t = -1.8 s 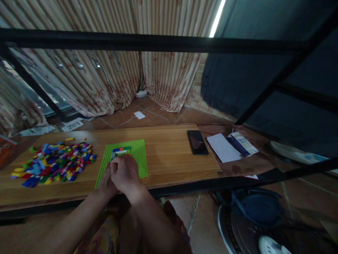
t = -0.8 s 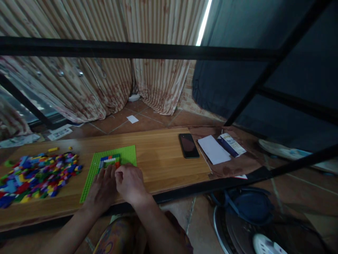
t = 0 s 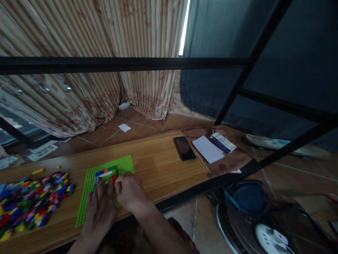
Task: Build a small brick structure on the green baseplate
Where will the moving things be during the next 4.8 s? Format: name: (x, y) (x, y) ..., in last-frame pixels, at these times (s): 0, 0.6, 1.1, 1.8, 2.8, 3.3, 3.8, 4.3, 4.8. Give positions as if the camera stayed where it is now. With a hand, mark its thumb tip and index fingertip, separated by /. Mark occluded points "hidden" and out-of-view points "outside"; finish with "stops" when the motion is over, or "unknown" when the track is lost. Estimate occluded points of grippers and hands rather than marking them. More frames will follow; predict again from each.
dark blue brick: hidden hidden hidden hidden hidden hidden hidden (86, 180) (100, 178)
left hand: (110, 196)/(111, 181) (110, 194)/(113, 181) (111, 194)/(115, 183) (117, 192)/(120, 176) (59, 198)/(66, 187) (63, 194)/(68, 191) (67, 192)/(71, 188) (87, 184)/(94, 177) (103, 182)/(108, 172)
right hand: (116, 184)/(116, 188) (115, 187)/(114, 191) (114, 186)/(113, 191) (113, 175)/(111, 181) (111, 178)/(114, 180) (113, 169)/(117, 171) (112, 167)/(116, 170) (107, 170)/(108, 172) (105, 176)/(104, 173)

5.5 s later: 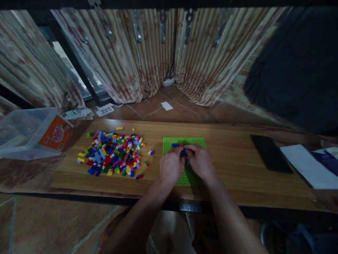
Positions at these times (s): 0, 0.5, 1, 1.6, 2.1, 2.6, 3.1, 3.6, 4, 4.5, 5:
left hand: (182, 157)/(184, 150) (177, 155)/(181, 150) (178, 154)/(181, 146) (179, 158)/(183, 149) (175, 154)/(177, 146) (175, 159)/(179, 149) (177, 162)/(180, 152) (183, 167)/(185, 158) (184, 166)/(187, 158) stops
right hand: (189, 150)/(182, 149) (190, 149)/(184, 148) (185, 153)/(180, 151) (186, 153)/(181, 153) (193, 149)/(188, 148) (194, 155)/(184, 150) (194, 158)/(183, 151) (192, 158)/(182, 152) (189, 158)/(180, 154) (187, 158)/(180, 155) (191, 160)/(182, 153)

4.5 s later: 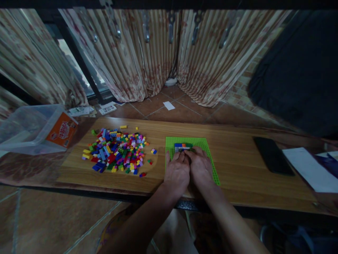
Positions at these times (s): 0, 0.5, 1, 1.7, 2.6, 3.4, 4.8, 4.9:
left hand: (186, 162)/(189, 157) (186, 163)/(189, 158) (161, 145)/(166, 140) (122, 133)/(122, 130) (58, 148)/(54, 145) (37, 155)/(34, 152) (40, 154)/(34, 153) (41, 154)/(34, 153)
right hand: (189, 157)/(183, 153) (193, 159)/(184, 151) (204, 151)/(198, 148) (188, 154)/(185, 153) (131, 180)/(127, 181) (100, 176)/(98, 170) (117, 156)/(120, 151) (112, 156)/(113, 149)

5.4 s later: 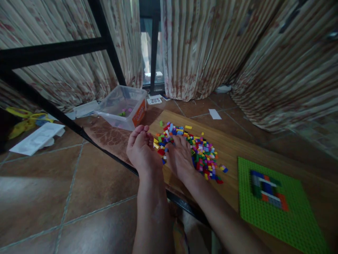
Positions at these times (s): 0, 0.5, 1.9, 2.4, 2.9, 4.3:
small light blue brick: hidden (207, 165) (280, 184) (277, 184) (276, 184) hidden
left hand: (145, 132)/(140, 128) (167, 131)/(165, 125) (273, 189)/(280, 177) (274, 191)/(278, 177) (273, 191)/(275, 177) (272, 197)/(275, 190)
right hand: (167, 152)/(166, 149) (207, 170)/(205, 167) (281, 189)/(265, 179) (280, 187)/(266, 179) (279, 187)/(268, 181) (281, 186)/(271, 183)

